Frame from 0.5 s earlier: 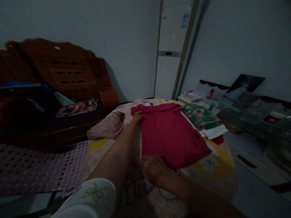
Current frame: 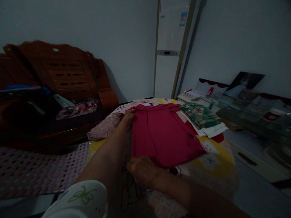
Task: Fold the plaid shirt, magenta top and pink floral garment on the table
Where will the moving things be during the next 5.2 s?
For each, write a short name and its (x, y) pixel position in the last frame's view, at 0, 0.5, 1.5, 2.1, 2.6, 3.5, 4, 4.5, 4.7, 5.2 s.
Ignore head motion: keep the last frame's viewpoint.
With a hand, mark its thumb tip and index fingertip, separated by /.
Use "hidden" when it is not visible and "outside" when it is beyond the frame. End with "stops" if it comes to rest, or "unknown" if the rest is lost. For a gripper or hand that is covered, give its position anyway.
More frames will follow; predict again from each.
left hand: (136, 117)/(138, 111) (142, 117)/(144, 114) (170, 142)/(169, 134) (170, 142)/(171, 135) (169, 142)/(172, 136) (176, 151)/(180, 143) (176, 153)/(180, 144) (177, 153)/(180, 144) stops
right hand: (134, 172)/(131, 173) (154, 154)/(151, 154) (212, 143)/(210, 139) (209, 147)/(206, 140) (214, 143)/(210, 138) (173, 129)/(173, 124) (175, 116)/(176, 115) (172, 113)/(172, 111) (173, 117)/(173, 115) (181, 130)/(179, 126)

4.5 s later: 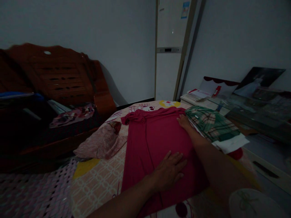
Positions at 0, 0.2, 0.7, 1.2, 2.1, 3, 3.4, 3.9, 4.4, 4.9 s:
magenta top: (161, 142) (161, 142) (161, 142) (163, 142) (159, 136) (160, 135) (160, 138) (157, 146) (157, 147) (155, 151)
left hand: (185, 176)/(188, 162) (185, 178)/(190, 163) (186, 178)/(190, 163) (186, 160)/(189, 150) (189, 119)/(187, 114) (186, 119)/(187, 116) unknown
right hand: (176, 118)/(176, 116) (178, 124)/(177, 120) (188, 141)/(184, 135) (213, 150)/(217, 151) (216, 154)/(215, 156) (218, 154)/(214, 155) (213, 153)/(209, 152) (173, 174)/(169, 172) (171, 178)/(177, 185) (181, 166)/(183, 167)

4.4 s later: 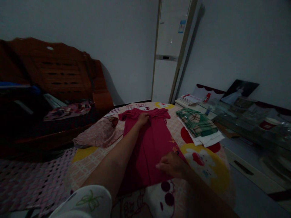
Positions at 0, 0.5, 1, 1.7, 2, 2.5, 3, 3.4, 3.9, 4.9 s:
left hand: (151, 116)/(153, 115) (160, 137)/(159, 128) (155, 148)/(155, 132) (140, 127)/(142, 126) (147, 127)/(144, 125) (143, 124)/(142, 122) (147, 120)/(144, 115) (144, 120)/(144, 116) (144, 142)/(144, 133) (147, 178)/(153, 159)
right hand: (159, 164)/(163, 170) (168, 155)/(170, 157) (167, 169)/(170, 168) (146, 167)/(151, 170) (145, 171)/(148, 171) (145, 172)/(147, 172) (149, 171)/(151, 172) (148, 175)/(151, 174) (159, 159)/(160, 162) (183, 170)/(172, 162)

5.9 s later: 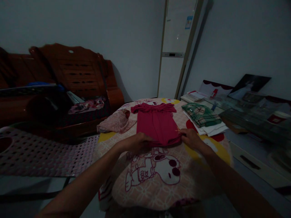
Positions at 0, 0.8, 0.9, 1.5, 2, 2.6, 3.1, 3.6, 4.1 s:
magenta top: (156, 125) (155, 117) (155, 117) (163, 133) (162, 142) stops
left hand: (147, 141)/(157, 143) (150, 130)/(152, 129) (148, 129)/(152, 129) (151, 153)/(157, 159) (144, 110)/(147, 110) (144, 112)/(144, 112) (144, 112)/(144, 112) (157, 106)/(159, 104) (169, 112)/(171, 109)
right hand: (183, 136)/(177, 136) (172, 126)/(169, 127) (172, 126)/(170, 127) (186, 149)/(189, 150) (181, 119)/(180, 123) (180, 113)/(179, 114) (181, 113)/(180, 113) (181, 114)/(180, 115) (181, 115)/(180, 115)

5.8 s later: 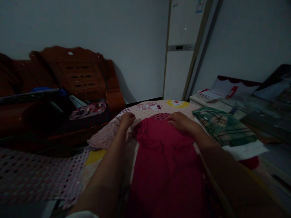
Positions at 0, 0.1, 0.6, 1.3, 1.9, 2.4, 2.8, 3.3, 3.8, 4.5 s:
left hand: (134, 120)/(135, 120) (135, 122)/(135, 123) (138, 125)/(136, 126) (141, 131)/(139, 130) (141, 128)/(141, 127) (142, 129)/(144, 124) (151, 119)/(151, 118) (164, 125)/(169, 124) (141, 122)/(145, 120) (144, 121)/(148, 122)
right hand: (170, 122)/(167, 124) (164, 129)/(162, 131) (158, 136)/(157, 128) (154, 143)/(153, 142) (154, 143)/(153, 142) (158, 144)/(160, 144) (163, 143)/(161, 144) (165, 141)/(166, 144) (174, 129)/(171, 126) (169, 128)/(169, 129)

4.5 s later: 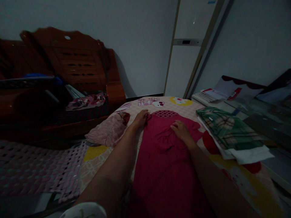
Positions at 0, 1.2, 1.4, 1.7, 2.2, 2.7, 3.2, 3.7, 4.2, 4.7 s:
magenta top: (167, 157) (167, 157) (167, 157) (167, 157) (165, 159) (169, 163) (167, 161) stops
left hand: (145, 118)/(150, 118) (148, 117)/(149, 118) (149, 115)/(148, 116) (147, 114)/(149, 112) (159, 128)/(160, 121) (164, 132)/(167, 127) (165, 132)/(167, 127) stops
right hand: (172, 126)/(171, 127) (173, 126)/(173, 126) (174, 125)/(175, 125) (172, 125)/(174, 125) (175, 126)/(175, 124) (174, 126)/(174, 131) (167, 145)/(171, 151) (167, 146)/(169, 149) (165, 149)/(167, 152) (172, 149)/(168, 151)

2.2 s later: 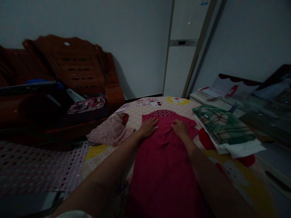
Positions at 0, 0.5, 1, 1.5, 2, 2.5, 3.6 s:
left hand: (157, 128)/(158, 121) (161, 131)/(165, 126) stops
right hand: (173, 125)/(172, 123) (170, 124)/(170, 129) (164, 143)/(168, 149) (165, 144)/(166, 146) (163, 146)/(165, 149) (169, 147)/(166, 148) (174, 122)/(174, 123)

